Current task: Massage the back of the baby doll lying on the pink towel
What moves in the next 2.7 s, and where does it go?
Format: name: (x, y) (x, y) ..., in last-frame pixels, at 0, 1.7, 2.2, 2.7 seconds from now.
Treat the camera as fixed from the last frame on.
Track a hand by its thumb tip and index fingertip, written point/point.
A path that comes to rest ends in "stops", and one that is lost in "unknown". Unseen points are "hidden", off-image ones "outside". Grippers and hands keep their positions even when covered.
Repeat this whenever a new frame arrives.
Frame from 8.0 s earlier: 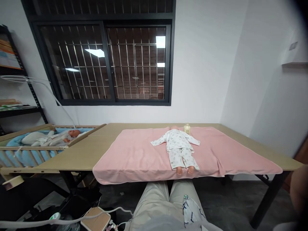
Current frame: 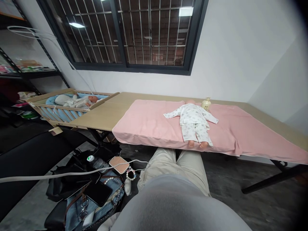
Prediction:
black smartphone: (98, 192) (81, 195) (88, 189) (93, 193)

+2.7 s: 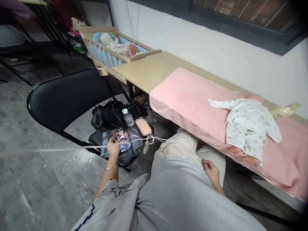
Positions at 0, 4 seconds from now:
baby doll in white patterned pajamas: (249, 122) (244, 117)
left hand: (118, 140)/(115, 138) (222, 88)/(220, 87)
right hand: (204, 163)/(202, 163) (264, 113)/(256, 118)

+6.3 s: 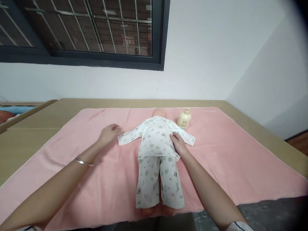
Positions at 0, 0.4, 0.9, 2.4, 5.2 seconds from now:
baby doll in white patterned pajamas: (158, 145) (158, 143) (158, 143) (156, 138) (156, 138)
left hand: (119, 129)/(119, 130) (150, 134)/(148, 131) (148, 137)/(147, 131) unknown
right hand: (171, 134)/(169, 136) (166, 138)/(169, 128) unknown

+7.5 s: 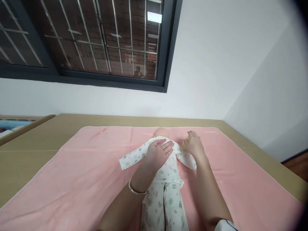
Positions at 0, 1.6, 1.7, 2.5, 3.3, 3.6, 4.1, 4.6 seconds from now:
right hand: (187, 139)/(188, 132) outside/(163, 174) outside/(158, 177) (163, 147)/(163, 141) (157, 153)/(152, 148) (161, 148)/(162, 141) (159, 152)/(160, 143) (158, 153)/(161, 143)

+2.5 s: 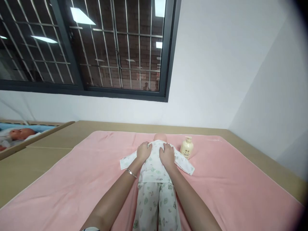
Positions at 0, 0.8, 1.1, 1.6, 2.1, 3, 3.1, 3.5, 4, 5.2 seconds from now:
left hand: (150, 144)/(150, 146) (149, 150)/(152, 145) (151, 149)/(153, 145) (151, 149)/(154, 146) (151, 149)/(154, 146) (154, 150)/(152, 144) stops
right hand: (160, 148)/(161, 144) (154, 154)/(150, 149) (159, 150)/(161, 144) (156, 153)/(158, 146) (155, 154)/(160, 145) (160, 147)/(163, 144) stops

